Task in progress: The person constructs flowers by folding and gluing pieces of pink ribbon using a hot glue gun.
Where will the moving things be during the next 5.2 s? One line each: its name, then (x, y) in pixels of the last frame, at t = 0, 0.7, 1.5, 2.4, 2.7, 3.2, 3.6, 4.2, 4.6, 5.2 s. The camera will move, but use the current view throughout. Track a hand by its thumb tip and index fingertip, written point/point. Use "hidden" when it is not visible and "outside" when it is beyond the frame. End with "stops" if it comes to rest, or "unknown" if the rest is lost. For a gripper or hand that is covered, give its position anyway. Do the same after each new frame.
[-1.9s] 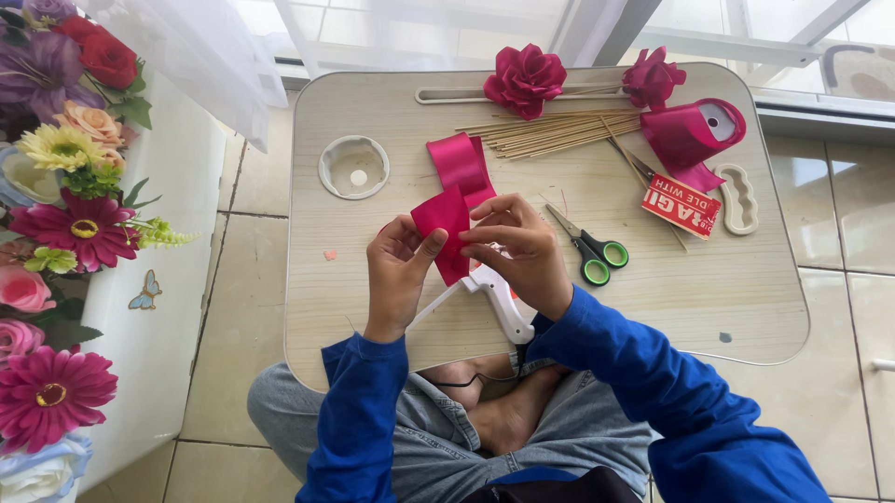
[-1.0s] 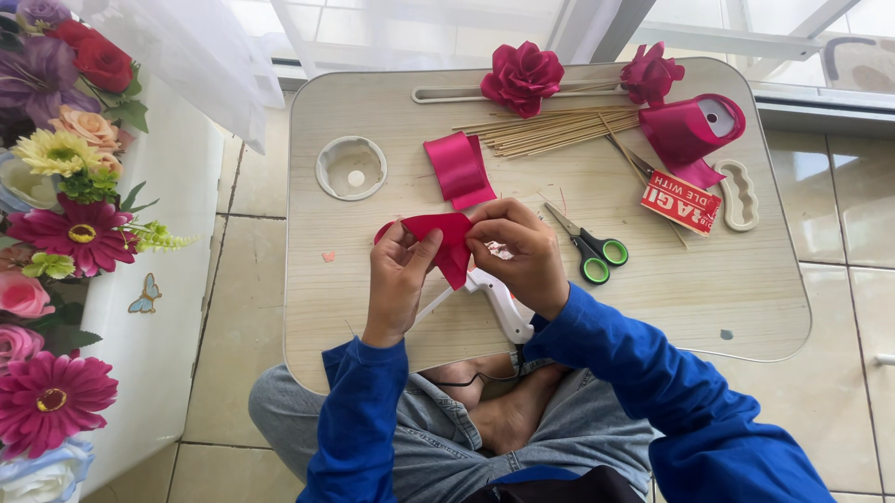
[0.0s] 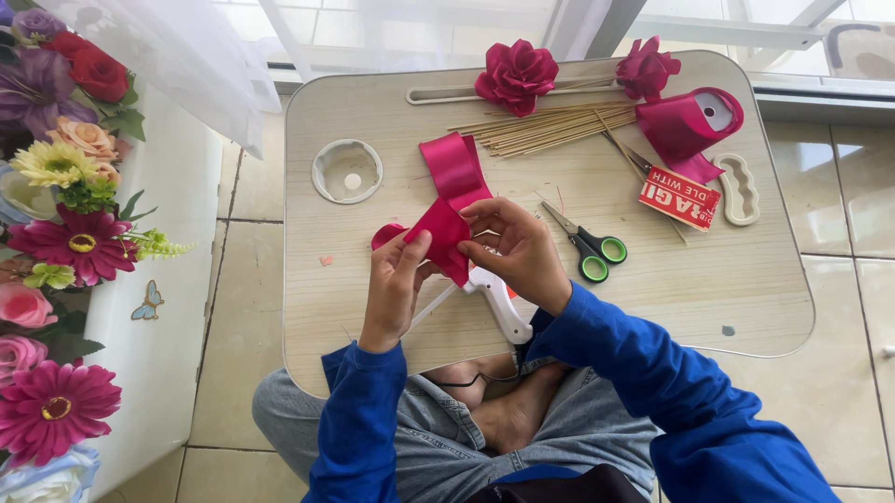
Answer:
pink satin ribbon piece: (443, 238) (443, 239) (428, 245) (427, 248) (429, 252) (423, 249) (417, 247) (420, 246) (426, 231) (426, 225)
left hand: (432, 232)/(447, 233) (294, 229)/(276, 225) (445, 257)/(435, 242) (445, 264)/(435, 246) (453, 259)/(447, 244) (448, 263)/(438, 245) (441, 258)/(432, 252) (439, 252)/(435, 247) (459, 273)/(452, 238) (445, 246)/(445, 227)
right hand: (460, 247)/(463, 214) (460, 248)/(466, 216) (455, 252)/(457, 219) (454, 244)/(453, 221) (456, 247)/(456, 219) (454, 247)/(454, 222) (457, 274)/(452, 275) (451, 277)/(443, 273) (451, 257)/(453, 253) (446, 246)/(453, 246)

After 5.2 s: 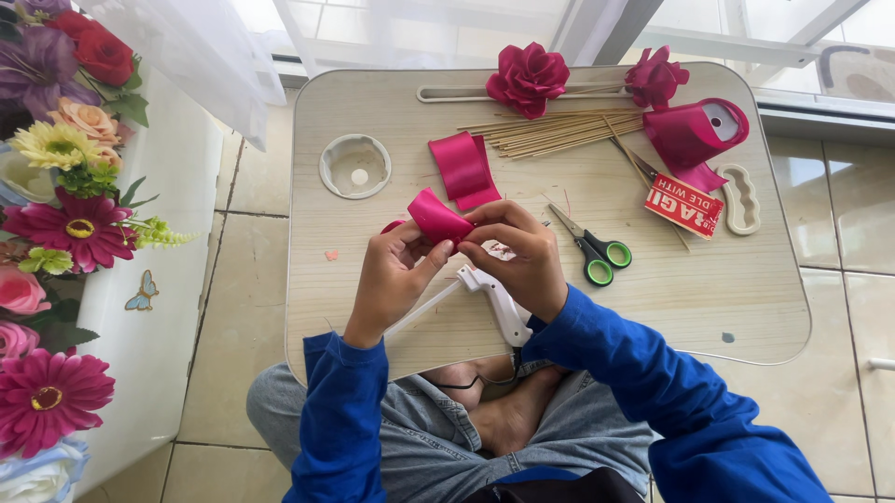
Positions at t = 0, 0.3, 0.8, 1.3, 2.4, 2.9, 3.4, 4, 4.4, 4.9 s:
pink satin ribbon piece: (441, 222) (443, 224) (457, 224) (464, 220) stops
right hand: (460, 244)/(467, 244) (460, 243)/(469, 244) (466, 243)/(483, 191) (463, 240)/(469, 222) (463, 230)/(464, 239) stops

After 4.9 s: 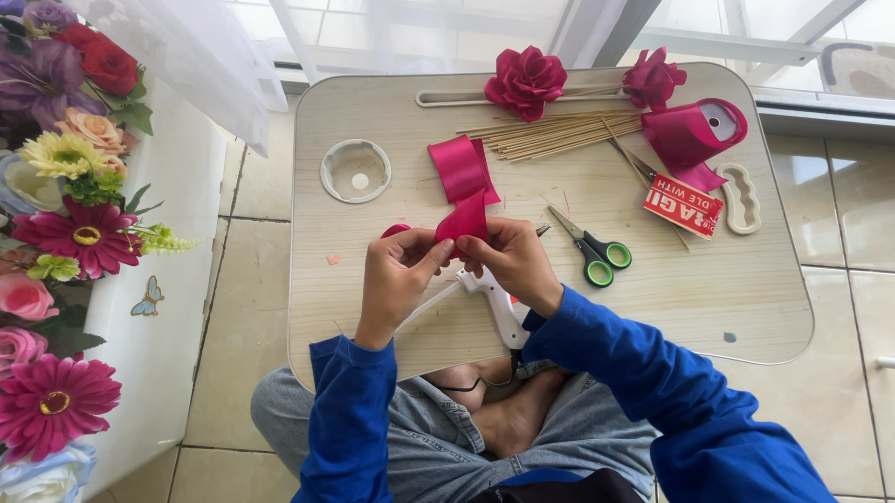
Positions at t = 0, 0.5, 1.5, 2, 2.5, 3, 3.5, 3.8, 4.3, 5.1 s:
pink satin ribbon piece: (464, 221) (460, 215) (456, 217) (455, 229) (452, 248) (454, 253) (447, 244) (438, 237) (438, 235) (451, 227)
left hand: (453, 243)/(453, 243) (455, 246)/(450, 239) (440, 236)/(441, 235) (436, 234)/(441, 232) (433, 230)/(428, 215) (436, 237)/(438, 208) (439, 240)/(444, 200) (446, 252)/(442, 195) (450, 258)/(434, 191) (446, 243)/(424, 191)
right hand: (456, 239)/(459, 247) (461, 234)/(461, 240) (455, 242)/(456, 236) (475, 239)/(478, 214) (479, 240)/(474, 215) (478, 263)/(474, 264) (454, 253)/(460, 248) (449, 248)/(456, 241) (447, 250)/(452, 231) (448, 243)/(463, 233)

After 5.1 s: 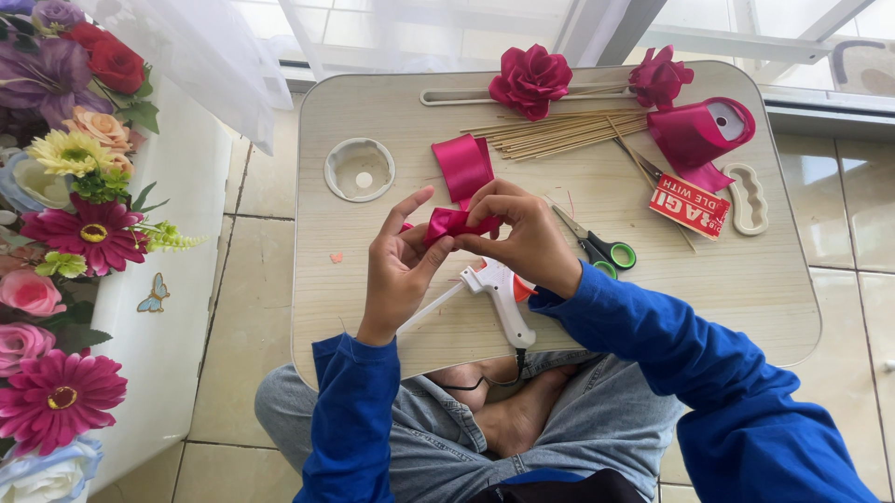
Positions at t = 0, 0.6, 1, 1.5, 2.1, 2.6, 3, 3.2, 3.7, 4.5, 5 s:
pink satin ribbon piece: (456, 225) (452, 229) (450, 226) (453, 224) (458, 221) (463, 226) (471, 213) (479, 202) (480, 205) (472, 212) (467, 219)
left hand: (450, 241)/(429, 189) (460, 257)/(439, 195) (463, 251)/(442, 202) (459, 252)/(442, 207) (464, 248)/(460, 237) (462, 249)/(467, 242) (453, 244)/(460, 234) (440, 234)/(446, 231) (438, 226)/(449, 217) (445, 233)/(444, 242) (466, 247)/(459, 211)
right hand: (453, 242)/(467, 231) (464, 234)/(470, 226) (466, 231)/(476, 220) (464, 235)/(466, 220) (467, 229)/(469, 215) (466, 234)/(465, 223) (476, 224)/(475, 219) (488, 211)/(488, 208) (489, 216)/(491, 213) (482, 222)/(486, 222) (474, 230)/(476, 229)

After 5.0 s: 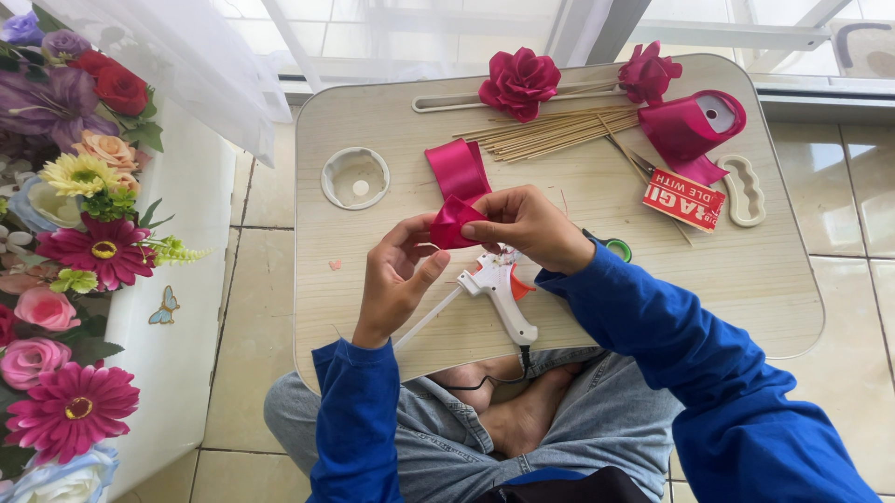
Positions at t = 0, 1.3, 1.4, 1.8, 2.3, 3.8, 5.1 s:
pink satin ribbon piece: (454, 224) (446, 228) (443, 229) (440, 243) (448, 245) stops
white hot glue gun: (494, 275) (496, 272) (498, 271) (543, 306) (514, 300) (512, 298) (519, 291)
left hand: (454, 251)/(446, 217) (435, 239)/(433, 232) (427, 234)/(431, 231) (419, 234)/(430, 229) (437, 239)/(439, 227) (437, 242)/(440, 235) (437, 241)/(440, 235)
right hand: (463, 235)/(465, 233) (490, 315)/(517, 289) (495, 315)/(519, 285) (542, 349)/(537, 301) (500, 326)/(502, 310) (501, 316)/(503, 310) (504, 315)/(501, 313)

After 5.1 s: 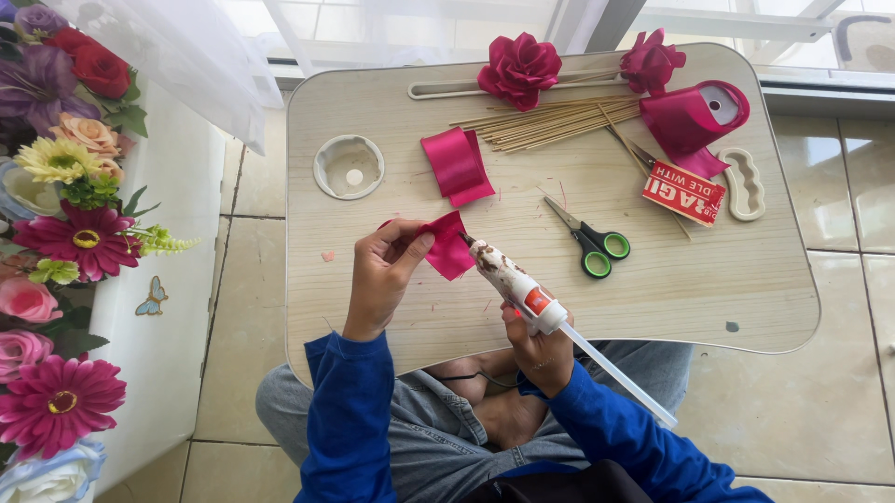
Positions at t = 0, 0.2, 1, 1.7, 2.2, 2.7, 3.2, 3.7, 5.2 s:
pink satin ribbon piece: (446, 245) (446, 245) (427, 229) stops
white hot glue gun: (517, 286) (517, 287) (531, 254) (483, 273) stops
left hand: (433, 234)/(436, 228) (434, 235)/(437, 228) (403, 225)/(410, 216) (402, 226)/(411, 211) (415, 230)/(421, 214) (435, 241)/(425, 218) (432, 241)/(423, 219) (433, 240)/(427, 219) (426, 239)/(418, 218)
right hand: (501, 310)/(498, 309) (502, 310)/(495, 310) (522, 285)/(538, 258) (450, 274)/(453, 252) (449, 236)/(453, 234) (447, 235)/(454, 233) (445, 233)/(457, 218) (442, 234)/(457, 198) (453, 248)/(448, 245)

